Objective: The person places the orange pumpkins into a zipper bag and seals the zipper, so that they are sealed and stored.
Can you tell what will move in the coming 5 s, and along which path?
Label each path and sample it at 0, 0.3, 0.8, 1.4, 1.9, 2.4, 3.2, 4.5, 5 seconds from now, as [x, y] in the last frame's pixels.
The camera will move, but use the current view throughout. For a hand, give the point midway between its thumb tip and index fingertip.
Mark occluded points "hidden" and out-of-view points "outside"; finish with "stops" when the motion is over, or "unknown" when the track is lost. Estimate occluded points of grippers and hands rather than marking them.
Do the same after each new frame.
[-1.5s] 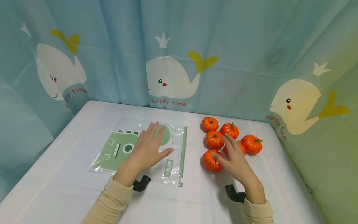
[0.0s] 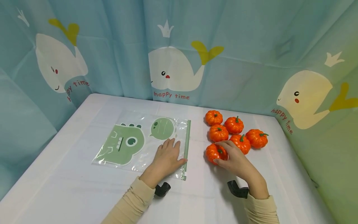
clear zipper bag with green dinosaur print: [143, 144] [143, 144] [143, 145] [144, 144] [144, 142] [145, 142] [147, 142] stops
small orange pumpkin: [216, 154] [216, 153] [216, 154] [215, 153] [213, 151] [205, 147] [195, 145] stops
left hand: [182, 152] [182, 154] [182, 156] [179, 152] [176, 146] [179, 148] [180, 146] [176, 143] [179, 142]
right hand: [215, 153] [215, 153] [215, 153] [214, 153] [212, 152] [205, 147] [193, 146] [193, 151] [191, 151]

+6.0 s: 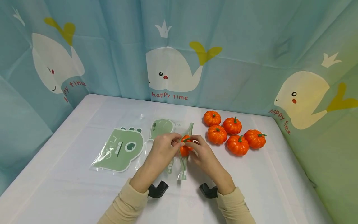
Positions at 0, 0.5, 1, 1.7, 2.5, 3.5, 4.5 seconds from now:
clear zipper bag with green dinosaur print: [144, 146] [142, 149] [139, 148] stops
small orange pumpkin: [187, 146] [184, 147] [180, 146] [175, 145] stops
small orange pumpkin: [216, 134] [216, 134] [216, 134] [216, 134] [215, 134] [213, 139] [212, 141]
right hand: [187, 149] [188, 151] [185, 152] [200, 141] [213, 135] [210, 139] [212, 141]

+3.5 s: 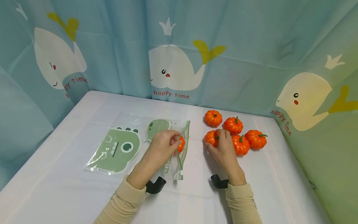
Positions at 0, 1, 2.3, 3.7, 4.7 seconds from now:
small orange pumpkin: [214, 139] [214, 141] [193, 147] [184, 149] [181, 148]
right hand: [212, 138] [213, 141] [192, 150] [183, 150] [184, 155]

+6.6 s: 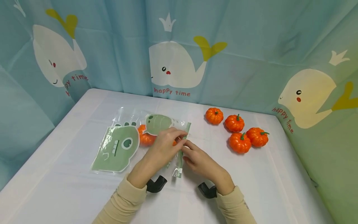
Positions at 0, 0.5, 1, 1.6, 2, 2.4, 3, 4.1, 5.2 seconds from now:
small orange pumpkin: [239, 142] [239, 142] [239, 142] [239, 141] [239, 141] [238, 143] [238, 143] [235, 143] [231, 144]
right hand: [180, 152] [197, 144] [225, 136] [234, 138] [238, 137] [238, 140] [238, 143] [232, 143] [229, 141]

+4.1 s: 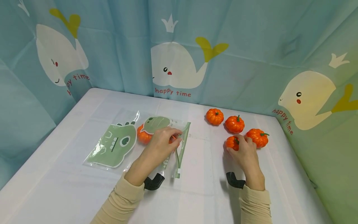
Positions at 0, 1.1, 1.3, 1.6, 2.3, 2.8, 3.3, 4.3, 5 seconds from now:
small orange pumpkin: [235, 144] [231, 144] [227, 143] [224, 142] [208, 143] [188, 151] [183, 147] [176, 149] [171, 145]
right hand: [232, 143] [229, 142] [227, 141] [222, 141] [205, 142] [184, 152] [182, 149] [181, 155] [177, 156]

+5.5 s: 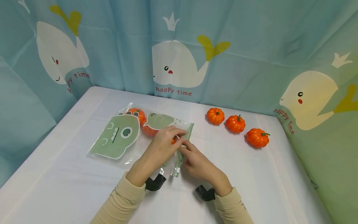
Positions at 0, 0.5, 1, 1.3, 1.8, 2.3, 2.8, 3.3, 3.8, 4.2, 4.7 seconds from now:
right hand: [182, 156] [196, 147] [208, 130] [210, 123] [212, 117] stops

